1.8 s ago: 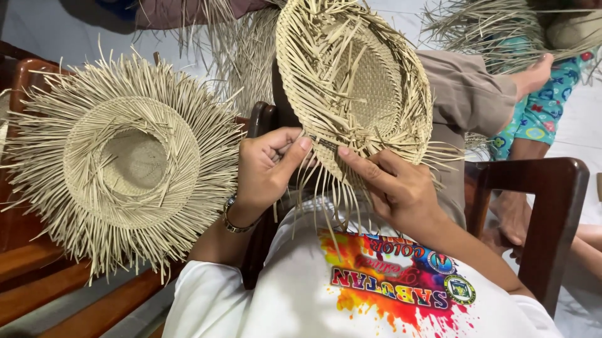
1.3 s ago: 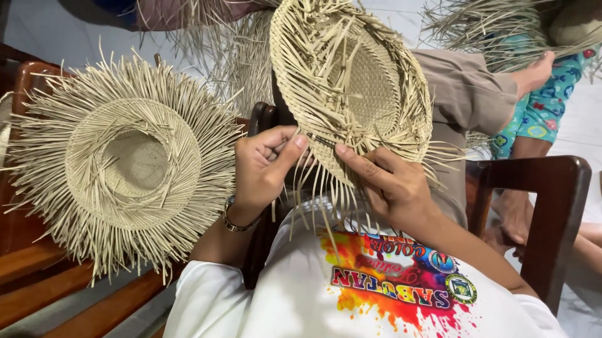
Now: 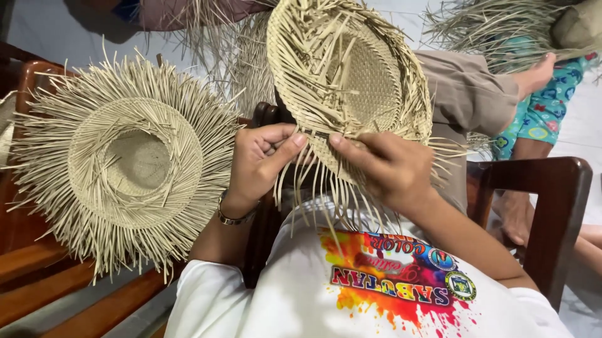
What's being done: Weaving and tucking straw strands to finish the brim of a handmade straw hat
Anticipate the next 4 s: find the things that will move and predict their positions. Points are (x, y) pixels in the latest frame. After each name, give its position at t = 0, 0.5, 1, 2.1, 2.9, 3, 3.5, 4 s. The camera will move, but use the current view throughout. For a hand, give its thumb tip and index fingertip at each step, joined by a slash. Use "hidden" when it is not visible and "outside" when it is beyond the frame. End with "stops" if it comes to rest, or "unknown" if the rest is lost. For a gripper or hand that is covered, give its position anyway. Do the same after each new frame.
straw hat with partly finished brim: (349, 83) (355, 81) (357, 81) (359, 79) (361, 78) (363, 79) stops
wooden-handled metal weaving needle: (327, 136) (323, 131) (321, 132) (321, 135) (321, 131) (325, 133) (350, 154) (354, 155)
left hand: (307, 133)/(314, 144) (288, 129)/(293, 142) (298, 139)/(309, 141) (296, 125)/(294, 123) (314, 134)/(316, 129) (314, 129)/(316, 126) (314, 130)/(316, 130) (317, 132)/(320, 132)
right hand: (359, 151)/(335, 142) (351, 144)/(332, 135) (340, 148)/(327, 136) (341, 149)/(328, 139) (344, 149)/(327, 138) (352, 148)/(335, 140) (363, 163)/(352, 158) (373, 174)/(357, 161)

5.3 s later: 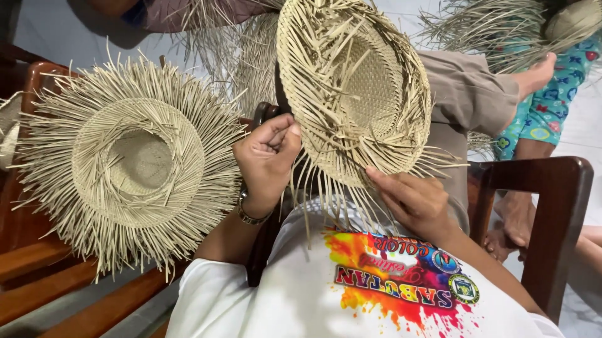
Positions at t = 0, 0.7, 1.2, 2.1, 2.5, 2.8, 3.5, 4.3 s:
wooden-handled metal weaving needle: (364, 168) (390, 118) (341, 150) (331, 146) (370, 147) (399, 83) (364, 44) (383, 32)
left hand: (298, 128)/(297, 118) (312, 135)/(312, 132) (307, 136)/(312, 127) (305, 136)/(316, 137) (303, 134)/(311, 131) (309, 137)/(315, 134) (310, 138)/(315, 137) (311, 132)/(313, 125)
right hand: (381, 183)/(372, 174) (392, 150)/(387, 113) (375, 168)/(343, 155) (352, 168)/(335, 153) (377, 164)/(370, 149) (370, 97)/(366, 96) (324, 98)/(338, 99) (328, 72)/(346, 80)

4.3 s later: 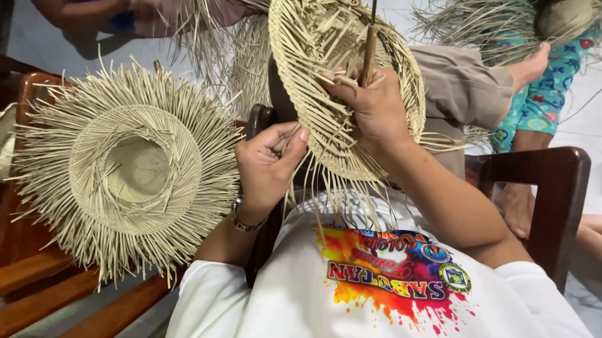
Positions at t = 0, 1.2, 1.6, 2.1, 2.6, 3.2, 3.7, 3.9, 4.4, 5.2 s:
wooden-handled metal weaving needle: (372, 31) (366, 43) (361, 45) (377, 41) (371, 40) (371, 47) (381, 42) (365, 47) (369, 43) (420, 37)
left hand: (304, 134)/(306, 127) (301, 139)/(301, 128) (301, 142)/(302, 130) (302, 141)/(301, 125) (301, 147)/(305, 142) (299, 147)/(303, 142) (307, 151)/(305, 154) (306, 150)/(304, 155) (309, 145)/(300, 159) (310, 147)/(309, 150)
right hand: (319, 73)/(337, 80) (330, 100)/(343, 101) (326, 111)/(335, 103) (322, 95)/(334, 89) (328, 98)/(344, 92) (324, 100)/(335, 98) (328, 93)/(333, 92) (329, 112)/(331, 84) (322, 103)/(334, 70) (385, 63)/(369, 72)

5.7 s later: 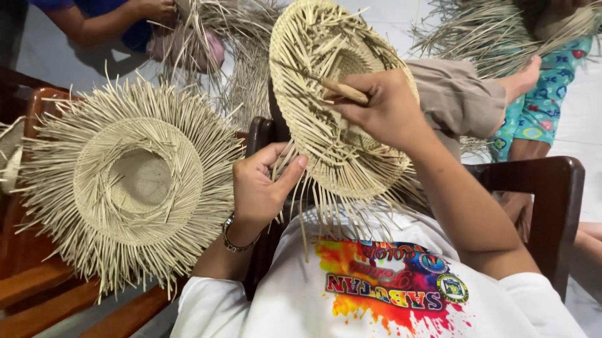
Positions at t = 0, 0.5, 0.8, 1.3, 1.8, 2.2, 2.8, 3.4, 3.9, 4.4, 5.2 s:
wooden-handled metal weaving needle: (326, 83) (329, 75) (325, 76) (327, 60) (348, 51) (337, 168) (347, 167) (348, 166) (345, 163) (346, 164) (340, 165)
right hand: (331, 111)/(329, 110) (322, 130)/(323, 118) (316, 128)/(319, 113) (310, 119)/(317, 109) (335, 103)/(331, 89) (359, 186)/(342, 171) (364, 185)/(349, 169) (367, 182)/(352, 168) (360, 175)/(349, 161) (362, 176)/(351, 164) (363, 180)/(342, 168)

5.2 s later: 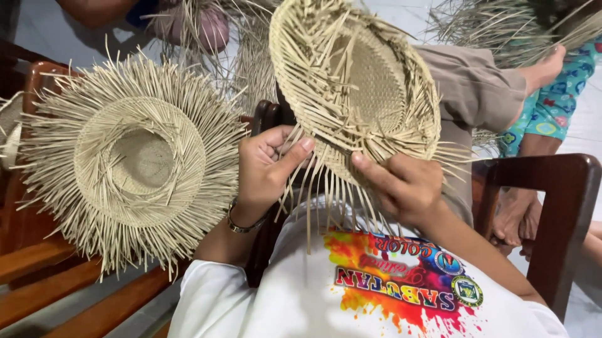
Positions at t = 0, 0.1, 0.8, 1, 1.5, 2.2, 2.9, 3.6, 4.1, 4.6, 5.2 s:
straw hat with partly finished brim: (355, 84) (352, 87) (354, 86) (355, 87) (347, 85) (346, 92) (342, 92) (344, 89) (343, 89) (343, 89) (361, 81)
wooden-handled metal weaving needle: (351, 155) (350, 157) (346, 154) (347, 152) (346, 149) (341, 143) (328, 146) (327, 144) (326, 146) (325, 147) (318, 123)
left hand: (310, 140)/(315, 140) (310, 142)/(314, 139) (302, 139)/(309, 141) (302, 140)/(311, 148) (297, 143)/(308, 149) (298, 147)/(309, 153) (241, 198)/(287, 180) (284, 133)/(281, 128) (285, 131)/(282, 127) (283, 130)/(271, 111) (301, 111)/(298, 104)
right hand: (373, 172)/(353, 159) (373, 174)/(357, 155) (360, 172)/(349, 159) (361, 169)/(347, 152) (361, 158)/(348, 149) (354, 151)/(346, 144) (337, 156)/(333, 147) (335, 155)/(334, 145) (334, 153)/(333, 146) (332, 158)/(330, 151) (328, 140)/(322, 129)

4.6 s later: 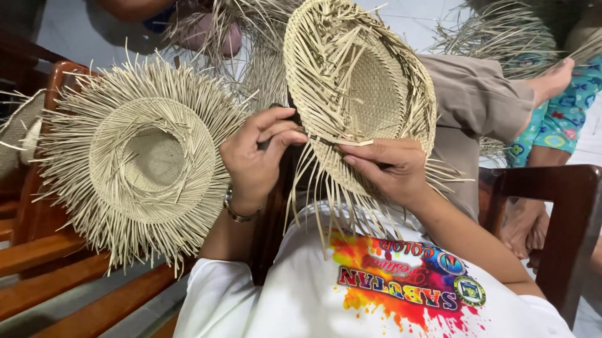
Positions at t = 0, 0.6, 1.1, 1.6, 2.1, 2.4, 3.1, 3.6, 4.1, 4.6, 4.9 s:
straw hat with partly finished brim: (359, 92) (376, 85) (370, 83) (368, 78) (369, 84) (377, 84) (378, 89) (382, 90) (374, 89) stops
wooden-handled metal weaving needle: (339, 147) (333, 125) (336, 133) (338, 141) (341, 148) (349, 153) (362, 163) (364, 162) (376, 176) (383, 184) (384, 188)
left hand: (300, 130)/(290, 111) (318, 112)/(315, 106) (312, 116)/(304, 111) (306, 115)/(304, 112) (306, 116)/(304, 119) (316, 126)/(306, 108) (320, 131)/(309, 111) (325, 132)/(312, 108) (313, 126)/(307, 107) (313, 126)/(306, 111) (310, 126)/(307, 114)
right hand: (345, 158)/(344, 151) (342, 142)/(337, 130) (338, 147)/(329, 132) (345, 161)/(339, 149) (356, 166)/(349, 152) (366, 169)/(355, 160) (376, 175)/(366, 161) (379, 180)/(372, 167) (390, 193)/(383, 181) (396, 197)/(388, 187) (399, 203)/(392, 193)

